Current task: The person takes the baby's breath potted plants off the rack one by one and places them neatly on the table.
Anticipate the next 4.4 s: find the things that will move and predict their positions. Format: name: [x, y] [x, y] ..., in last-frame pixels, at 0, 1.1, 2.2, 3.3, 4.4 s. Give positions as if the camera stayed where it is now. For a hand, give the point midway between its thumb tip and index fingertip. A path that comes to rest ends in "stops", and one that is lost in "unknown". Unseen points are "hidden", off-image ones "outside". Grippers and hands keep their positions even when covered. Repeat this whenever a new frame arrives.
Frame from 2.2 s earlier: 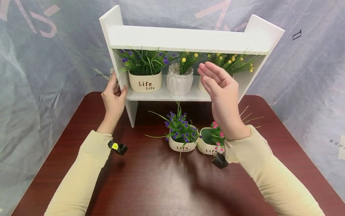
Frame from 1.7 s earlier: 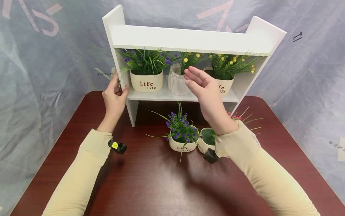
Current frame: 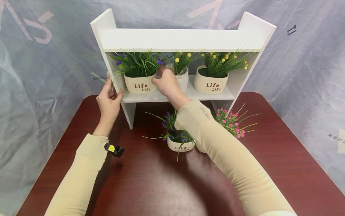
cream oval pot with purple flowers: [140, 77] [137, 80] [138, 82] [138, 83] [145, 92]
right hand: [156, 72] [152, 81] [146, 78] [146, 82] [157, 89]

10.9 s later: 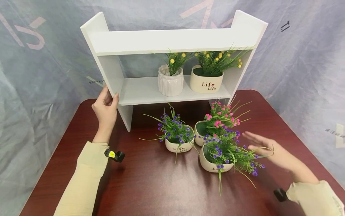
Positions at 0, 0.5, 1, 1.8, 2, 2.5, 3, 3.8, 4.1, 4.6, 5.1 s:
left hand: [113, 86] [113, 86] [113, 86] [113, 87] [114, 86] [109, 90] [119, 91] [144, 80] [151, 78] [161, 77] [164, 76]
right hand: [248, 140] [256, 93] [248, 66] [239, 67] stops

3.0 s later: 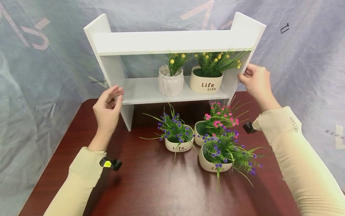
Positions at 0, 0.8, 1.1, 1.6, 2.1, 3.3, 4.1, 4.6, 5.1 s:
white ribbed pot with yellow flowers: [171, 78] [171, 78] [171, 78] [171, 78] [172, 78] [171, 78] [171, 79] [169, 81] [164, 85]
left hand: [120, 90] [145, 80] [151, 78] [162, 77] [165, 76] [169, 77] [169, 80] [168, 85] [162, 86]

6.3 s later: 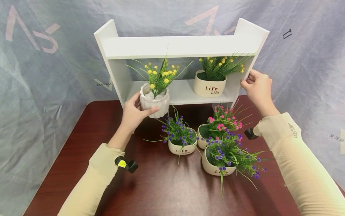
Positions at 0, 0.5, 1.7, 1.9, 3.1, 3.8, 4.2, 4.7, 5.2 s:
white ribbed pot with yellow flowers: [155, 97] [148, 104] [132, 126] [135, 129] [152, 133] [156, 133] stops
left hand: [152, 98] [144, 105] [127, 129] [130, 131] [146, 136] [151, 136] stops

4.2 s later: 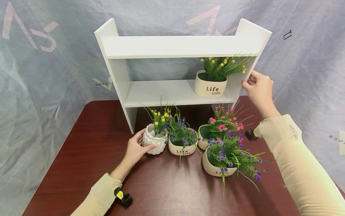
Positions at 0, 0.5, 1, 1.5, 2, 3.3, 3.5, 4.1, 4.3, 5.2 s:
left hand: [152, 136] [152, 137] [151, 139] [150, 139] [150, 139] [134, 126] [137, 119] [171, 86] [178, 83] [195, 79]

